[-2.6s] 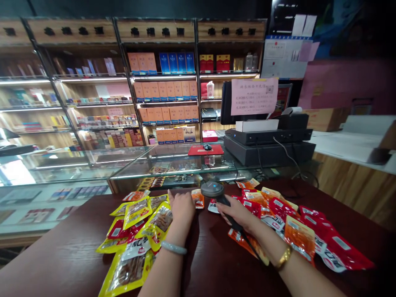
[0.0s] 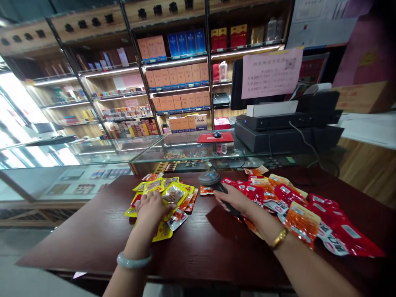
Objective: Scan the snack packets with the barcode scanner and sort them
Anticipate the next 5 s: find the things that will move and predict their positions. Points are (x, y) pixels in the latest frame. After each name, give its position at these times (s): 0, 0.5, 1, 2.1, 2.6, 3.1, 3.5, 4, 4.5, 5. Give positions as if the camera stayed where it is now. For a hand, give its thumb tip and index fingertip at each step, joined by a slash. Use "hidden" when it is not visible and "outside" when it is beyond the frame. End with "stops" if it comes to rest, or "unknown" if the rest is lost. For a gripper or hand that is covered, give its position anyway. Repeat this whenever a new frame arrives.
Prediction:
handheld barcode scanner: (210, 179) (212, 176) (216, 173) (211, 180) (213, 177) stops
small orange snack packet: (191, 200) (191, 200) (191, 200) (190, 191) (191, 199) stops
small yellow snack packet: (174, 196) (184, 182) (215, 191) (232, 182) stops
small yellow snack packet: hidden hidden (182, 191) (182, 191) (182, 191) (182, 191) (180, 176) (175, 178) (169, 179) (183, 178)
left hand: (171, 204)/(159, 200) (185, 190)/(175, 187) (212, 193)/(207, 186) (190, 195)/(182, 191) (191, 198)/(180, 194) (176, 201)/(181, 185) (177, 179)/(172, 182) unknown
right hand: (212, 192)/(216, 193) (216, 188)/(215, 189) (219, 187)/(219, 188) (215, 193)/(216, 194) stops

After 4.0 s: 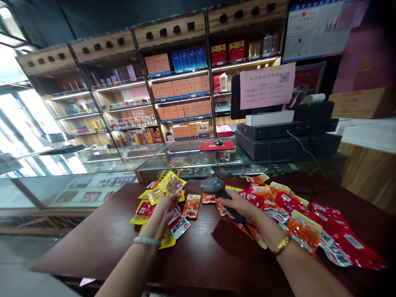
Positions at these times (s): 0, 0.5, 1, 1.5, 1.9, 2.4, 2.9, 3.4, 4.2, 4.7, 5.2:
handheld barcode scanner: (213, 186) (213, 186) (213, 185) (212, 187) (212, 188) (218, 182) (224, 177) (225, 176) (214, 185) stops
small orange snack packet: (191, 206) (191, 206) (191, 206) (191, 206) (191, 206) (191, 206) (191, 206) (191, 206) (192, 190) hidden hidden
small yellow snack packet: (178, 187) (173, 188) (186, 187) (180, 186) (180, 186) (195, 178) (195, 173) (211, 178) (232, 185) stops
right hand: (217, 199)/(217, 199) (217, 199)/(217, 199) (217, 199)/(217, 199) (216, 202)/(216, 201) (216, 202)/(217, 202) (223, 195)/(225, 196) (227, 190)/(229, 191) (229, 189)/(233, 195) (218, 200)/(218, 199) stops

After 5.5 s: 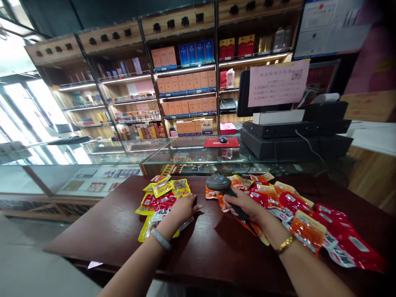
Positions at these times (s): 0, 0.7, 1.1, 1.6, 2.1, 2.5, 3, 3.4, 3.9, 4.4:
handheld barcode scanner: (218, 182) (217, 185) (219, 183) (218, 182) (216, 185) (215, 188) (209, 187) (212, 202) (224, 205) (239, 214)
small yellow snack packet: (181, 188) (194, 193) (194, 191) (193, 183) (211, 201) stops
small yellow snack packet: (163, 188) (163, 188) (163, 188) (163, 188) (165, 181) (174, 185) (177, 181) (184, 184) (192, 187) (227, 186)
left hand: (199, 203)/(196, 196) (196, 197)/(186, 191) (191, 191)/(185, 188) (189, 186)/(182, 185) (187, 189)/(182, 179) (189, 196)/(186, 193) (183, 194)/(171, 182) (176, 185)/(175, 187) (184, 188)/(182, 191) (217, 192)/(214, 187)
right hand: (223, 196)/(222, 197) (222, 197)/(220, 197) (222, 195)/(221, 195) (221, 194)/(218, 193) (218, 197)/(218, 197) (218, 199)/(218, 198) (210, 202)/(211, 202) (208, 219)/(212, 219) (220, 223)/(223, 224) (235, 233)/(239, 238)

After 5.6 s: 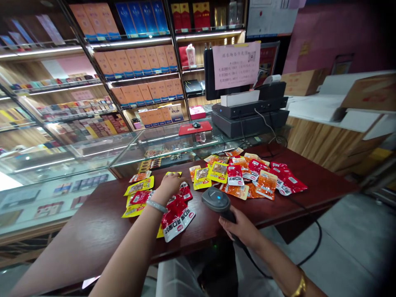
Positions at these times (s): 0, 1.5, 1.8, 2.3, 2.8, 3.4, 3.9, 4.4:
handheld barcode scanner: (217, 200) (230, 192) (222, 201) (220, 208) (222, 210) (237, 201) (231, 205) (226, 212)
small yellow snack packet: (173, 176) (202, 177) stops
red and white snack packet: (173, 223) (173, 223) (171, 213) (185, 214) (193, 203) (219, 186) (236, 175) (236, 175)
red and white snack packet: (184, 214) hidden (184, 208) (201, 208) (201, 208) (201, 208) (200, 205) (202, 199)
left hand: (177, 191)/(186, 184) (208, 196)/(203, 179) (194, 235)/(189, 215) (189, 224)/(174, 219) (189, 213)/(184, 210) unknown
right hand: (217, 218)/(219, 216) (230, 208)/(233, 210) (222, 218)/(225, 219) (221, 225)/(221, 223) (222, 230)/(220, 227) (237, 218)/(238, 220) (231, 222)/(230, 221) (225, 231)/(221, 221)

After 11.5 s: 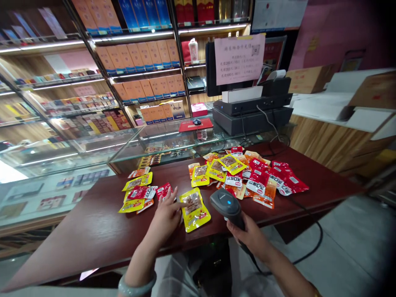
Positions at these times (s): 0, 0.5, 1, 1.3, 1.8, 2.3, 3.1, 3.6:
handheld barcode scanner: (226, 204) (229, 205) (233, 207) (235, 208) (228, 208) (232, 210) (234, 209) (223, 213)
large yellow snack packet: (194, 209) (201, 206) (207, 203) (206, 202) (197, 193) (213, 181) (239, 164) (239, 164)
red and white snack packet: (163, 193) (163, 193) (163, 193) (163, 193) (163, 193) (163, 193) (165, 191) (183, 203)
left hand: (181, 210)/(187, 202) (194, 218)/(187, 204) (205, 204)/(189, 188) (206, 207)/(199, 197) (200, 195)/(190, 196) unknown

